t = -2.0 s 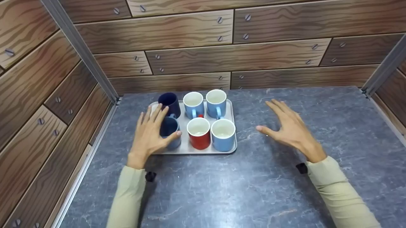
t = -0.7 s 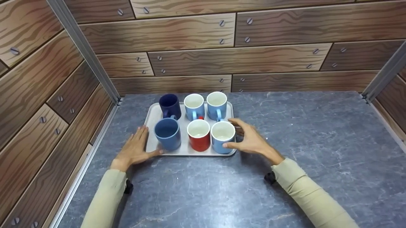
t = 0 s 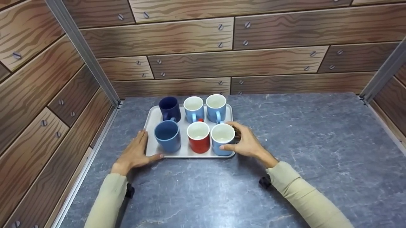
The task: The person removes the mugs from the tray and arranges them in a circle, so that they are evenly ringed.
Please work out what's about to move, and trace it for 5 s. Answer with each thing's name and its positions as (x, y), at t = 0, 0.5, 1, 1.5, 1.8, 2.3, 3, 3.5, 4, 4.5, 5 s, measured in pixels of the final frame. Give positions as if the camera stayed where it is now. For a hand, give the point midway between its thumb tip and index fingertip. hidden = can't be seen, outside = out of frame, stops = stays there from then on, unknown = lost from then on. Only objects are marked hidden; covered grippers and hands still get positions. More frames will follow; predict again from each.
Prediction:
light blue mug with white interior: (223, 139) (227, 135) (238, 129) (255, 123) (268, 120) (289, 118) (293, 124) stops
right hand: (227, 138) (231, 135) (241, 128) (259, 122) (271, 119) (293, 116) (298, 121) (299, 122) (300, 113) (277, 115) (249, 120)

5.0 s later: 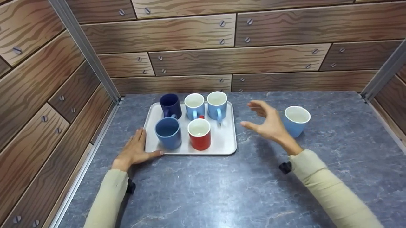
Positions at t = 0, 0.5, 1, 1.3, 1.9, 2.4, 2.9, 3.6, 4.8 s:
red mug with white interior: (200, 134) (200, 134) (200, 134) (200, 134) (201, 135) (208, 135) (224, 138) (244, 139) (307, 143)
right hand: (250, 117) (224, 125) (209, 132) (205, 132) (205, 133) (213, 133) (228, 136) (246, 137) (309, 140)

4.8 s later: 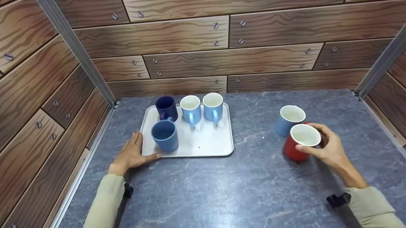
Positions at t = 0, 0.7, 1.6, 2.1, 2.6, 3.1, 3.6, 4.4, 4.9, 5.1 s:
red mug with white interior: (302, 142) (314, 135) (313, 131) stops
right hand: (304, 139) (317, 132) (316, 128) (322, 120) (292, 113) (248, 114) (213, 119) (180, 132) (174, 134) (173, 133)

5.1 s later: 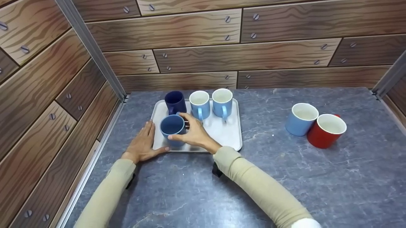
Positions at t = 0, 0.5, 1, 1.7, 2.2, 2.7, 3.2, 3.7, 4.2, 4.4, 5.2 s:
large steel-blue mug: (173, 130) (173, 131) (177, 130) (210, 123) (235, 120) (254, 118) (265, 127) (282, 138) (311, 152) (323, 156) (332, 151)
right hand: (181, 128) (180, 129) (183, 128) (215, 123) (240, 119) (259, 118) (269, 126) (285, 137) (315, 151) (328, 153) (337, 151)

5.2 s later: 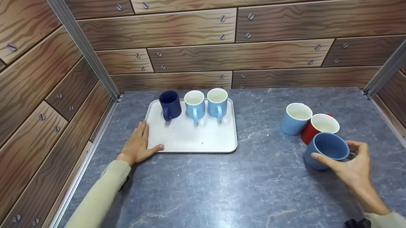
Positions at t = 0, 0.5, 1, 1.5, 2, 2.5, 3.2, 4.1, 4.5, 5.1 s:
light blue mug with white interior: (217, 103) (217, 103) (217, 103) (217, 103) (217, 103) (217, 103) (217, 103) (216, 104) (218, 106) (241, 107)
right hand: (331, 150) (329, 149) (337, 145) (309, 125) (262, 112) (235, 108) (223, 114) (229, 112) (232, 114) (252, 118)

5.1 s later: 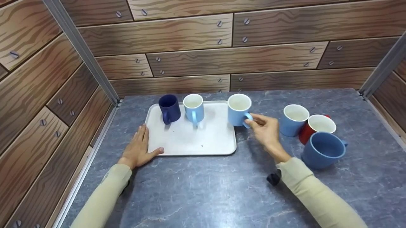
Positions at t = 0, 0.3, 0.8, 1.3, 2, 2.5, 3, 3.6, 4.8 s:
light blue mug with white interior: (239, 110) (252, 115) (264, 124) (269, 127) (273, 127) stops
right hand: (251, 120) (263, 126) (275, 135) (277, 139) (284, 139) (293, 141) (293, 139) (278, 125) (205, 117)

